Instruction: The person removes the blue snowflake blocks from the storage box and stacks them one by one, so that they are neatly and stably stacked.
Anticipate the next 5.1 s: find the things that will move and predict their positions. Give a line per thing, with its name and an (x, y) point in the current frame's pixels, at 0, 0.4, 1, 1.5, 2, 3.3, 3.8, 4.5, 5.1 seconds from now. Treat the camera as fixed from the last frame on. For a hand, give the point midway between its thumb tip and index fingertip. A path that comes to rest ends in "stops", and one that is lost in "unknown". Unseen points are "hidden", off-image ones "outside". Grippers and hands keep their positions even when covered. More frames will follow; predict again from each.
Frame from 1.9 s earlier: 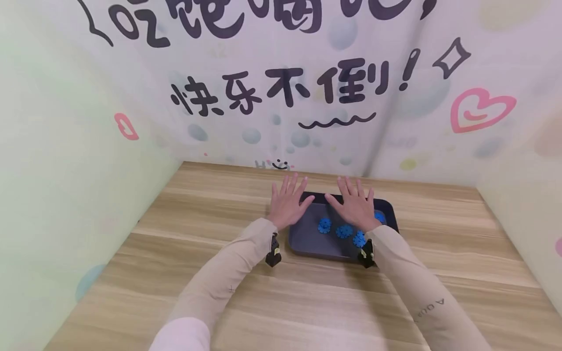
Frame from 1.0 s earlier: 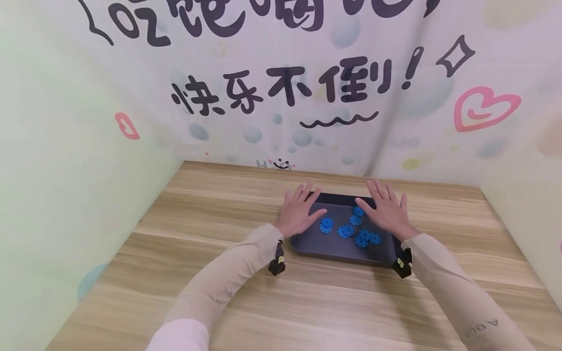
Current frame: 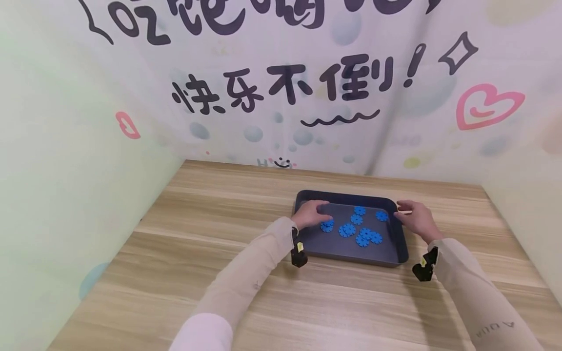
blue snowflake block: (328, 224) (328, 224) (329, 222) (328, 221) (328, 221) (306, 208) (286, 205) (275, 210) (275, 212)
left hand: (329, 210) (331, 214) (330, 220) (329, 221) (330, 221) (307, 209) (287, 205) (278, 210) (276, 212)

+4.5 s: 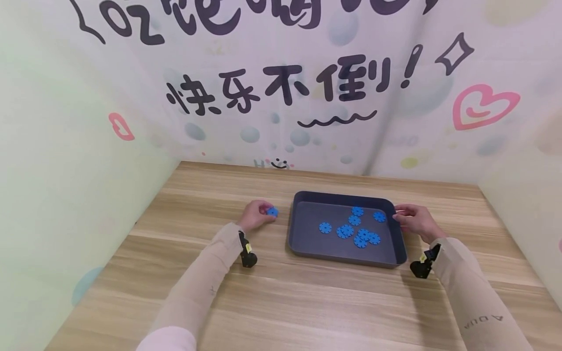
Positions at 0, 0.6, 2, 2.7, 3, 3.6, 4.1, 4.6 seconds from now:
left hand: (275, 212) (273, 214) (302, 212) (327, 221) (327, 223) (327, 230) stops

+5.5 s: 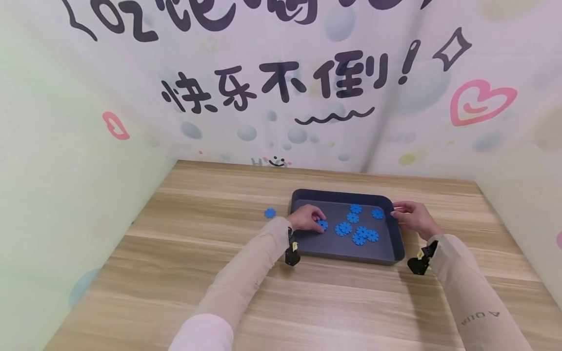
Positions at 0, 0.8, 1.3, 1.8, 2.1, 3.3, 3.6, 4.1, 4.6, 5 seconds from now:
blue snowflake block: (322, 224) (323, 223) (321, 220) (314, 213) (307, 209) (269, 209) stops
left hand: (324, 226) (323, 224) (322, 221) (315, 214) (308, 210) (272, 210) stops

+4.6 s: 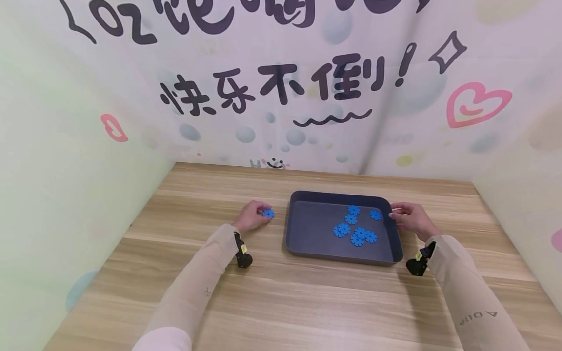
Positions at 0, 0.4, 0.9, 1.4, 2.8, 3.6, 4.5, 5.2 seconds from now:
left hand: (270, 213) (271, 214) (271, 214) (271, 210) (345, 225) (348, 231) (344, 228) (340, 221)

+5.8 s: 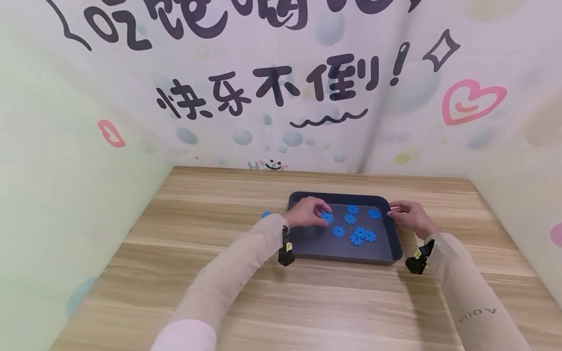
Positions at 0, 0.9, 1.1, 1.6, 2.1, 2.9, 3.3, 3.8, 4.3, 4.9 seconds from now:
blue snowflake block: (327, 216) (290, 206) (279, 204) (269, 209) (268, 213) stops
left hand: (328, 218) (291, 207) (282, 204) (270, 210) (269, 213) (269, 214) (270, 214) (270, 215) (273, 211) (299, 209)

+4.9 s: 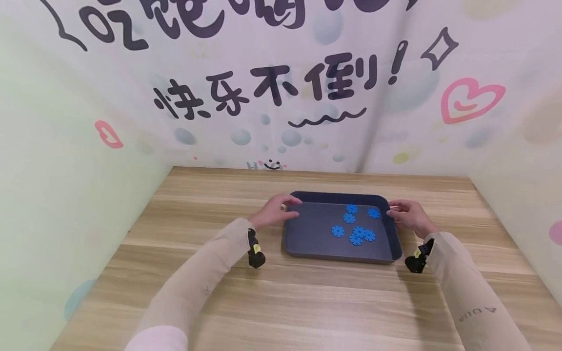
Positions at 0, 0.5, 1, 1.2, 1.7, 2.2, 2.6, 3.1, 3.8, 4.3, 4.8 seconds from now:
left hand: (298, 209) (327, 217) (342, 223) (341, 225) (341, 229) (340, 232) (338, 232) (337, 232) (337, 231) (335, 228) (329, 228)

